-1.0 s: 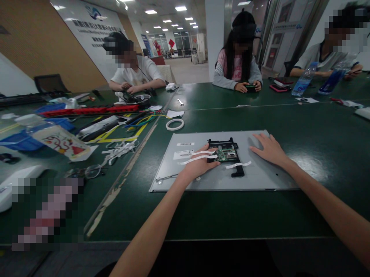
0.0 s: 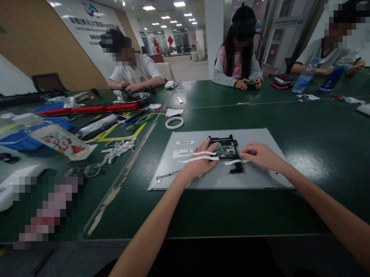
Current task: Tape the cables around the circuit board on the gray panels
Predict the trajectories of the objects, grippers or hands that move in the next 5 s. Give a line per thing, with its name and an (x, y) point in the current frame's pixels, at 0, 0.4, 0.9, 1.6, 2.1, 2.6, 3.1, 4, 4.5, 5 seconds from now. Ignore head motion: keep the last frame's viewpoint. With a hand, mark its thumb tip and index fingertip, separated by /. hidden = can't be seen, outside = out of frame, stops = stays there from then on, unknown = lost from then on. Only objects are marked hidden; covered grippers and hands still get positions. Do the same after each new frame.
white tape strip: (205, 153) (221, 166) (222, 168) (221, 166) (220, 164) (220, 165) (219, 164) (222, 173) (218, 174) (217, 166)
white tape strip: (201, 158) (213, 173) (214, 174) (212, 172) (212, 170) (211, 171) (211, 170) (212, 178) (210, 178) (210, 174)
left hand: (219, 160)/(220, 145) (233, 167)/(238, 163) (232, 168)/(234, 166) (231, 168)/(234, 166) (230, 166)/(234, 165) (229, 168)/(234, 165) (228, 168)/(233, 165) (231, 175)/(233, 165) (231, 184)/(235, 165) (229, 167)/(226, 166)

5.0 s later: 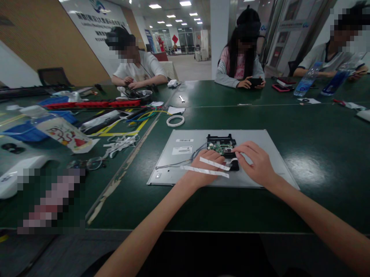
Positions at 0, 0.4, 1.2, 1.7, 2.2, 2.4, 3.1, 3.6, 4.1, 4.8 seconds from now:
white tape strip: (214, 164) (217, 157) (228, 153) (240, 133) (236, 138) (236, 139) (234, 142) (234, 137) (234, 141) (234, 142)
white tape strip: (207, 172) (210, 165) (215, 157) (209, 138) (216, 137) stops
left hand: (226, 166)/(223, 164) (225, 158)/(222, 159) (224, 160)/(222, 162) (219, 138)/(219, 138) (222, 139)/(226, 131) (222, 139)/(226, 131) (223, 142)/(227, 137) (222, 141)/(222, 128) (223, 143)/(227, 137) (223, 143)/(228, 137)
right hand: (239, 156)/(233, 155) (237, 158)/(238, 162) (241, 151)/(239, 160) (246, 138)/(239, 138) (240, 142)/(235, 143) (240, 142)/(235, 144) (239, 149)/(235, 152) (238, 143)/(233, 145) (239, 147)/(235, 149) (242, 149)/(244, 156)

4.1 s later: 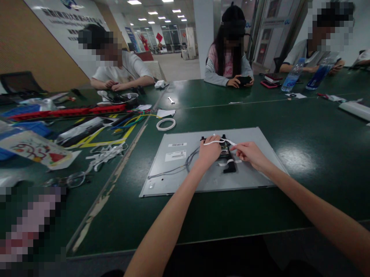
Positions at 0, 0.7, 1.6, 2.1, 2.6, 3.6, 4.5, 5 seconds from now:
white tape strip: (229, 142) (229, 143) (226, 141) (228, 143) (220, 138) (224, 142) stops
white tape strip: (213, 142) (213, 141) (213, 142) (213, 138) (208, 142) (223, 129) (190, 143) (188, 155)
left hand: (218, 145)/(221, 139) (218, 145)/(222, 138) (218, 144)/(222, 138) (218, 144)/(217, 131) (212, 142)/(214, 128) (196, 138)/(200, 140) (186, 137)/(188, 141) (190, 153)/(190, 155)
right hand: (234, 148)/(230, 150) (238, 150)/(240, 156) (235, 145)/(228, 146) (240, 148)/(234, 151) (222, 134)/(224, 147) (231, 134)/(226, 141) (214, 156)/(212, 160) (199, 184)/(190, 167)

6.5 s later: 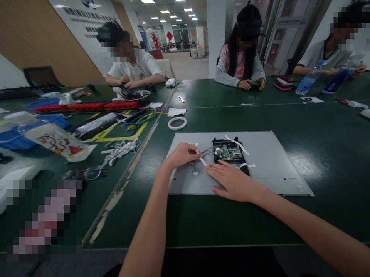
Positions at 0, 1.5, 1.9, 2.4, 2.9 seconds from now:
gray flat panel: (228, 162) (228, 162) (228, 162) (228, 163) (264, 150)
circuit board in black frame with cables: (229, 152) (229, 152) (229, 152) (229, 152) (261, 139)
white tape strip: (244, 164) (244, 164) (244, 164) (244, 164) (270, 152)
white tape strip: (238, 143) (238, 143) (238, 143) (238, 143) (270, 133)
white tape strip: (202, 160) (203, 161) (203, 161) (201, 159) (234, 135)
left hand: (201, 156)/(202, 158) (201, 155)/(197, 157) (201, 157)/(196, 157) (195, 142)/(193, 148) (189, 137)/(188, 143)
right hand: (212, 191)/(205, 173) (213, 191)/(206, 175) (213, 192)/(206, 176) (215, 198)/(205, 183) (235, 157)/(232, 146)

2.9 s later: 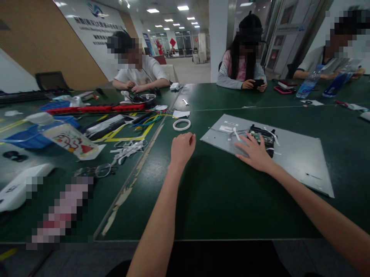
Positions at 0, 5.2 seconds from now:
gray flat panel: (266, 149) (319, 127)
white tape strip: (272, 150) (277, 159)
white tape strip: (236, 135) (232, 149)
left hand: (194, 136)/(193, 142) (208, 142)/(207, 144)
right hand: (238, 155)/(235, 145) (271, 142)/(271, 141)

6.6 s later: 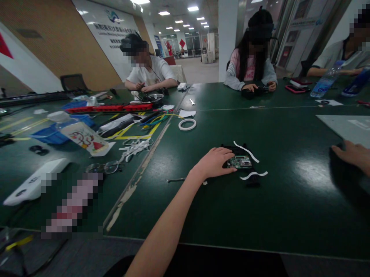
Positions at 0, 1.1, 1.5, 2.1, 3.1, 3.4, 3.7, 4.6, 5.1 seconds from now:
gray flat panel: hidden hidden (363, 152) (332, 160) (300, 155) (274, 153) (250, 148) (235, 159) (235, 159)
circuit board in black frame with cables: (238, 160) (238, 160) (237, 160) (238, 158) (231, 144) (231, 141) (231, 139) (241, 145) (244, 149)
white tape strip: (254, 174) (254, 173) (254, 173) (255, 172) (251, 155) (249, 153) (249, 151) (257, 158) (259, 162)
white tape strip: (247, 151) (247, 151) (246, 151) (248, 149) (240, 130) (240, 127) (239, 124) (250, 133) (253, 139)
left hand: (236, 170)/(237, 156) (235, 171)/(236, 156) (236, 171)/(236, 155) (236, 171)/(234, 155) (229, 157)/(225, 144) (229, 155)/(225, 141) (227, 153)/(224, 139) (236, 157)/(233, 142) (242, 161)/(240, 143)

